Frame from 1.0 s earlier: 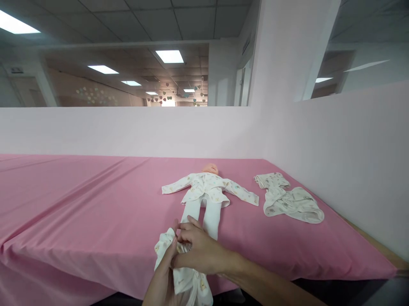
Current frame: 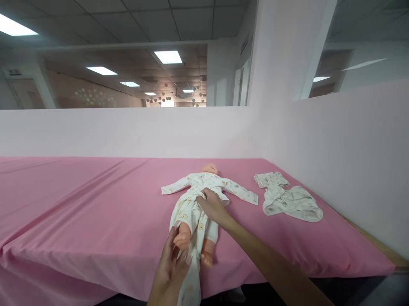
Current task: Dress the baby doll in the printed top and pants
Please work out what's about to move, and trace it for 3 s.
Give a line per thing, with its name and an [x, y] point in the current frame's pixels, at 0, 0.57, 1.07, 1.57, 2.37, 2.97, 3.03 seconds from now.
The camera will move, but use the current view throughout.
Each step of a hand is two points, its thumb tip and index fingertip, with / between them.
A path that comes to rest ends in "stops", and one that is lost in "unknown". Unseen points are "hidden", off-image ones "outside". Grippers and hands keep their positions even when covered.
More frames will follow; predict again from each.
white printed baby pants: [192, 223] [188, 225] [199, 217] [210, 207] [206, 226] [204, 222] [204, 220]
left hand: [187, 253]/[175, 227] [181, 235]/[172, 221] [182, 238]/[175, 224] [174, 235]/[169, 227] [207, 205]/[198, 205] [202, 193]/[200, 193] [200, 189]/[198, 191]
right hand: [200, 196]/[202, 199] [213, 245]/[214, 254] unknown

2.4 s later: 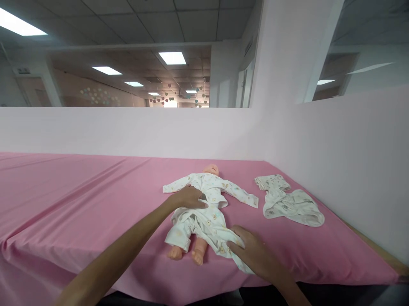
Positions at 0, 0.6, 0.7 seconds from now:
left hand: [207, 205]/[198, 205] [203, 193]/[200, 193] [200, 189]/[199, 192]
right hand: [231, 239]/[234, 243] [205, 188]/[199, 189] [203, 187]/[197, 188]

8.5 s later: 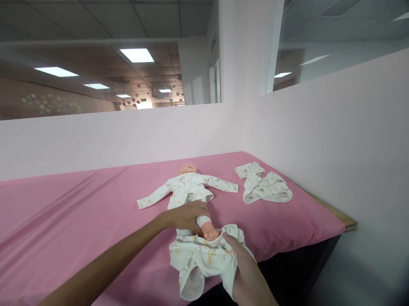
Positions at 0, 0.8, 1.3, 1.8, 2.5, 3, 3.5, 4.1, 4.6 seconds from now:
white printed baby pants: [197, 250] [202, 238] [199, 251] [202, 249] [198, 242] [193, 241] [195, 225] [196, 222] [195, 221]
left hand: [204, 233]/[207, 226] [216, 260]/[222, 240] [209, 235]/[211, 244] [204, 235]/[210, 235] [182, 232]/[184, 222] [177, 220]/[175, 219] [173, 203]/[167, 209] [177, 195]/[177, 191] [174, 183]/[172, 189]

